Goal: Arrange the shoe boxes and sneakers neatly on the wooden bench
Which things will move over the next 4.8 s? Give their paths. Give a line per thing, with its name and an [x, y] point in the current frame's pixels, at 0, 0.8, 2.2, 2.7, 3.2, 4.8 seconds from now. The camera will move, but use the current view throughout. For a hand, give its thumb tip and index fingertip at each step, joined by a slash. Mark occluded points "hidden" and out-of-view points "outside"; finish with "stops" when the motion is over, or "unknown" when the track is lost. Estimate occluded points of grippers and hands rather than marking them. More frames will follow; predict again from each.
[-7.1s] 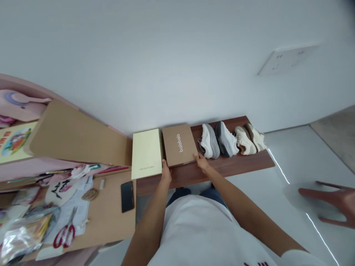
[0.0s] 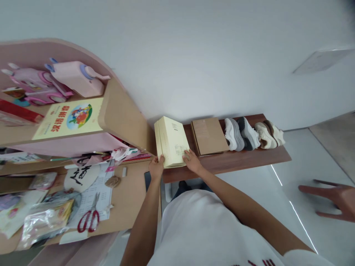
pale yellow shoe box: [171, 143] [173, 140] [180, 140] [176, 142] stops
left hand: [163, 155]/[163, 158] [171, 154]/[165, 153] unknown
right hand: [182, 157]/[183, 151] [177, 153]/[180, 146] [190, 151]/[187, 146] [190, 150]/[189, 147] [185, 148]/[183, 145] [218, 142]/[219, 135]

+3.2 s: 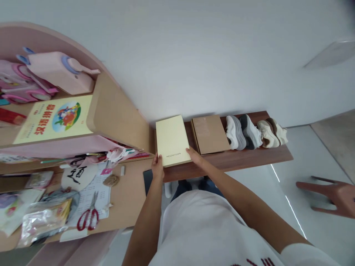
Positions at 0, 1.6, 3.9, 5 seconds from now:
right hand: [185, 147]/[183, 144] [219, 141]/[220, 133] [227, 141]/[222, 133] [220, 141]/[218, 138]

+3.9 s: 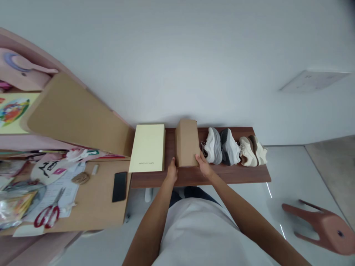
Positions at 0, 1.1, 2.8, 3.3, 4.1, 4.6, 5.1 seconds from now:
brown balabala shoe box: [188, 143] [183, 144] [181, 143] stops
white sneaker with gray sole: [213, 146] [213, 146] [213, 146] [212, 145] [209, 144] [206, 142] [206, 141]
white sneaker with gray sole: [230, 147] [230, 147] [230, 147] [229, 146] [226, 144] [223, 141] [221, 140]
left hand: [173, 158]/[176, 157] [169, 159]/[168, 157] [184, 162]/[175, 155] [208, 160]/[206, 156] [212, 158]/[210, 155] stops
right hand: [197, 155]/[197, 146] [195, 154]/[196, 149] [205, 156]/[204, 152] unknown

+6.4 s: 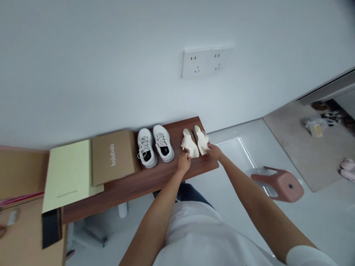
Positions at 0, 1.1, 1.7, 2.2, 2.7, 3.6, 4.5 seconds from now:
small cream sneaker: [190, 144] [178, 134] [178, 134] [179, 137] [179, 137] [188, 139] [187, 138]
small cream sneaker: [202, 140] [191, 131] [191, 131] [191, 134] [191, 134] [203, 138] [200, 136]
left hand: [189, 158]/[191, 156] [181, 147]/[183, 141] [181, 146]/[183, 139] [180, 165]/[183, 162] [176, 171]/[178, 166] [189, 149]/[189, 147] [189, 153]/[182, 146]
right hand: [206, 150]/[205, 149] [191, 144]/[191, 142] [191, 145]/[190, 141] [196, 160]/[193, 157] [198, 162]/[195, 158] [209, 146]/[207, 148] [208, 144]/[212, 141]

